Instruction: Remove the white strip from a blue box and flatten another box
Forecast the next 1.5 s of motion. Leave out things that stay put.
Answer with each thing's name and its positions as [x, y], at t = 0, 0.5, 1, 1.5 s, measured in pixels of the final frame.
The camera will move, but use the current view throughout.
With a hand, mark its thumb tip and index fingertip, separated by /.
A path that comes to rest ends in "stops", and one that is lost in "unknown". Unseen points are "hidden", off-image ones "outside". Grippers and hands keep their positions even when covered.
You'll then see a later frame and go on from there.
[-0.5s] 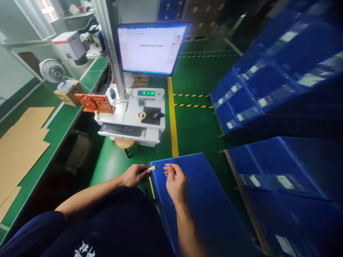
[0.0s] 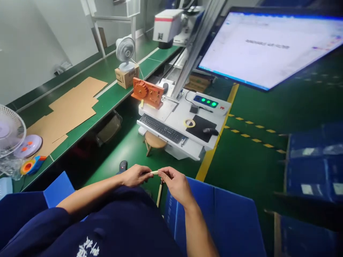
small white strip: [154, 173] [110, 143] [91, 129] [92, 117]
left hand: [156, 174]/[152, 179] [109, 146]/[109, 150] [80, 129]/[85, 131] [81, 118]/[83, 115]
right hand: [158, 170]/[158, 173] [111, 141]/[114, 145] [98, 127]/[105, 131] [97, 115]/[103, 116]

